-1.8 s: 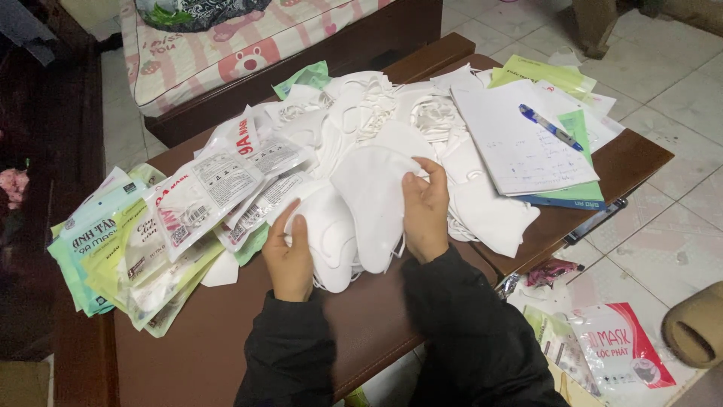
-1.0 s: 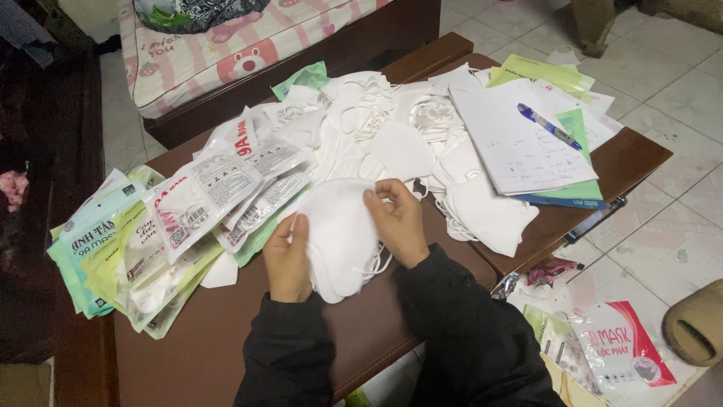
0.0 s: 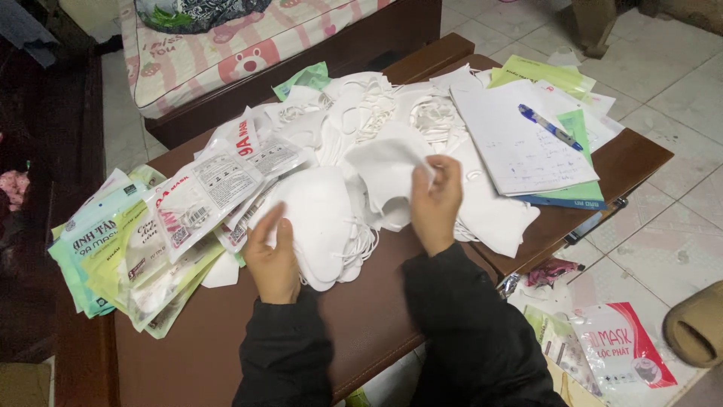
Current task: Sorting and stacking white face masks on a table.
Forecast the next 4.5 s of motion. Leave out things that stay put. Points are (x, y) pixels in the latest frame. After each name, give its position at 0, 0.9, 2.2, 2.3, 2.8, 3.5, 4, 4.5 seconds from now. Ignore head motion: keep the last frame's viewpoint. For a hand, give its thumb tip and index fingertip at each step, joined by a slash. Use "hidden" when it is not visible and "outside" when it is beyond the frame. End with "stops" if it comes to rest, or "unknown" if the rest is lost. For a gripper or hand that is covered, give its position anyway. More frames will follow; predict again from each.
stack of white face masks: (321, 228) (297, 226) (296, 224) (298, 224) (310, 228) (313, 230) (310, 230) (305, 229)
white face mask: (386, 175) (290, 214) (290, 212) (292, 213) (304, 218) (308, 220) (306, 220) (300, 220)
white face mask: hidden hidden (373, 194) (373, 194) (374, 199) (369, 201) (374, 205) (374, 209)
left hand: (287, 221)/(278, 206) (260, 213)/(256, 208) (261, 215)/(254, 208) (263, 219)/(257, 211) (276, 213)/(266, 203) (281, 214)/(273, 206) (280, 215)/(269, 206) (270, 216)/(263, 208)
right hand: (421, 168)/(432, 158) (352, 240)/(352, 200) (396, 192)/(409, 169) (389, 196)/(403, 176) (384, 205)/(404, 175) (374, 209)/(390, 187) (379, 206)/(394, 174) (383, 204)/(401, 172)

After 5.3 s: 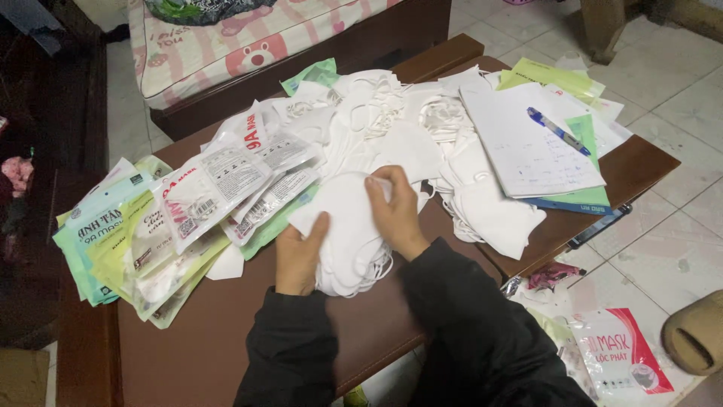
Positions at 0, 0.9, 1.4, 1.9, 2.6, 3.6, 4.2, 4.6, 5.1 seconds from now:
stack of white face masks: (348, 243) (323, 230) (314, 226) (354, 241) (336, 225) (306, 223) (356, 223) (353, 229) (352, 234)
white face mask: (343, 220) (320, 221) (311, 217) hidden hidden hidden hidden hidden hidden
white face mask: hidden (386, 209) (405, 171) (358, 222) (333, 217) hidden hidden hidden hidden
white face mask: hidden hidden hidden hidden (426, 159) (302, 211) (355, 210) (352, 218) hidden
white face mask: hidden hidden hidden hidden hidden hidden (413, 188) (429, 150) (342, 216)
left hand: (332, 214)/(324, 207) (297, 220)/(301, 215) (286, 222)/(296, 215) (329, 212)/(330, 211) (294, 207)/(302, 206) (262, 208)/(263, 206) (330, 201)/(323, 196) (319, 210)/(317, 209) (342, 215)/(314, 202)
right hand: (370, 179)/(375, 175) (390, 205)/(407, 170) (436, 157)/(441, 150) (384, 186)/(389, 163) (446, 156)/(438, 147) (346, 234)/(354, 187) (437, 176)/(440, 166) (472, 153)/(473, 149) (372, 199)/(376, 195)

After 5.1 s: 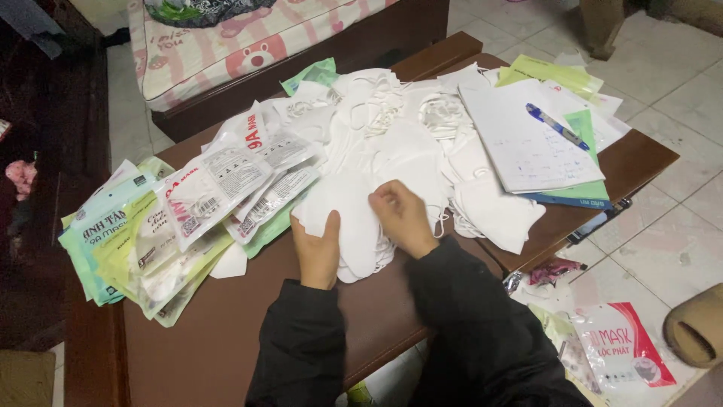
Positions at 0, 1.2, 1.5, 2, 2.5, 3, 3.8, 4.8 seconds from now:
stack of white face masks: (352, 232) (355, 239) (356, 243) (359, 239) (288, 213) (307, 214) (311, 224) (338, 230)
white face mask: hidden hidden hidden hidden (344, 210) (383, 160) (304, 213) (332, 221)
left hand: (343, 213)/(315, 201) (338, 212)/(289, 193) (348, 221)/(300, 187) (360, 223)/(359, 209) (261, 207)/(255, 194) (276, 203)/(269, 192) (275, 213)/(254, 195) (300, 204)/(307, 204)
right hand: (372, 197)/(376, 194) (365, 209)/(365, 195) (357, 207)/(380, 173) (368, 194)/(368, 176) (349, 228)/(356, 188) (406, 157)/(411, 150) (363, 232)/(368, 197) (406, 169)/(396, 162)

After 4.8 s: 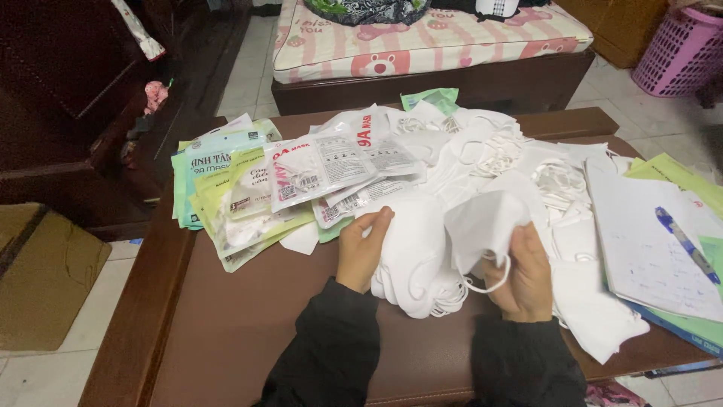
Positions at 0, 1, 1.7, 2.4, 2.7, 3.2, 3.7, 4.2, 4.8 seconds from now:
stack of white face masks: (413, 251) (401, 241) (405, 243) (419, 257) (425, 271) (422, 261) (423, 259) (421, 253) (427, 270)
white face mask: (486, 228) (396, 225) (400, 226) (410, 234) hidden hidden hidden hidden hidden
white face mask: hidden hidden (556, 206) (479, 245) (428, 258) (425, 243) (426, 242) (421, 237) hidden
white face mask: hidden hidden hidden hidden hidden (492, 250) (491, 249) (513, 214) (434, 247)
left hand: (391, 212)/(393, 214) (370, 211)/(374, 198) (371, 215)/(378, 207) (396, 212)/(394, 210) (400, 217)/(416, 219) (396, 221)/(394, 207) (396, 227)/(403, 214) (382, 221)/(391, 211) (421, 231)/(411, 224)
right hand: (515, 222)/(506, 211) (439, 250)/(449, 237) (600, 234)/(601, 230) (529, 242)/(527, 246) (470, 238)/(464, 235) (494, 242)/(528, 225) (492, 249)/(529, 226) (545, 232)/(554, 230) (471, 240)/(471, 230)

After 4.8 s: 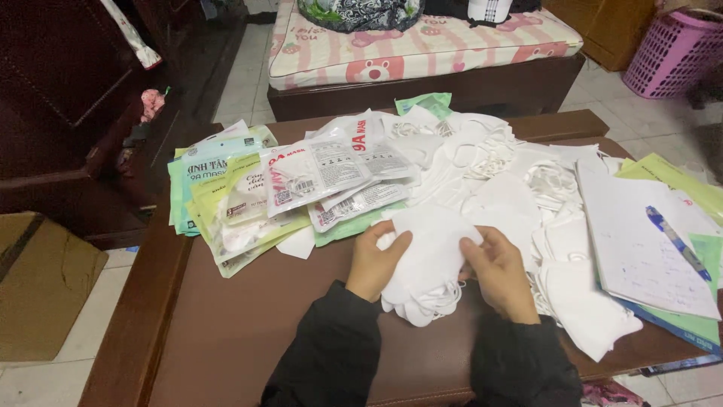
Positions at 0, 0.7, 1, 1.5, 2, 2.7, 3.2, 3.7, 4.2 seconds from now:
stack of white face masks: (423, 271) (419, 264) (419, 264) (419, 264) (415, 260) (390, 237) (407, 249) stops
white face mask: (429, 249) (421, 246) (421, 246) (420, 246) (415, 242) hidden hidden hidden hidden
white face mask: hidden (496, 249) (496, 249) (492, 256) (492, 241) (387, 230) (404, 238) stops
left hand: (416, 233)/(406, 227) (400, 235)/(405, 223) (399, 234)/(406, 223) (398, 233)/(406, 222) (389, 216)/(395, 216) (356, 209)/(358, 215) (378, 220)/(375, 230) (384, 221)/(385, 230) (384, 221)/(385, 228)
right hand: (466, 241)/(465, 232) (504, 247)/(541, 223) (502, 247)/(533, 229) (498, 241)/(520, 224) (522, 224)/(521, 217) (423, 262)/(457, 217) (528, 230)/(534, 226) (486, 248)/(509, 229) (489, 242)/(505, 227)

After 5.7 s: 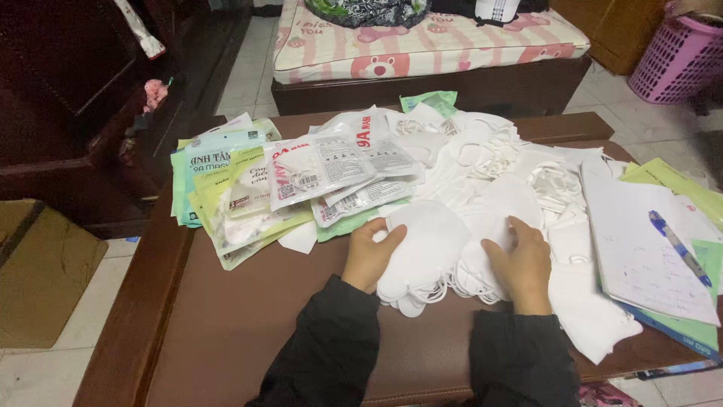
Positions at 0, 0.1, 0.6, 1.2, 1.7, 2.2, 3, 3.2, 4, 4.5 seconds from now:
white face mask: (493, 240) (493, 240) (522, 224) (430, 237) (429, 237) hidden hidden hidden hidden hidden
white face mask: hidden hidden hidden (492, 239) (499, 234) (447, 243) (426, 248) stops
white face mask: hidden hidden hidden hidden hidden hidden (490, 245) (490, 245) (491, 245) (516, 232)
right hand: (488, 242)/(512, 221) (486, 243)/(506, 225) (542, 226)/(549, 224) (483, 233)/(510, 216) (518, 227)/(532, 223) (470, 226)/(480, 217) (479, 241)/(514, 216) (482, 242)/(516, 217) (491, 239)/(516, 221) (562, 223)/(566, 228)

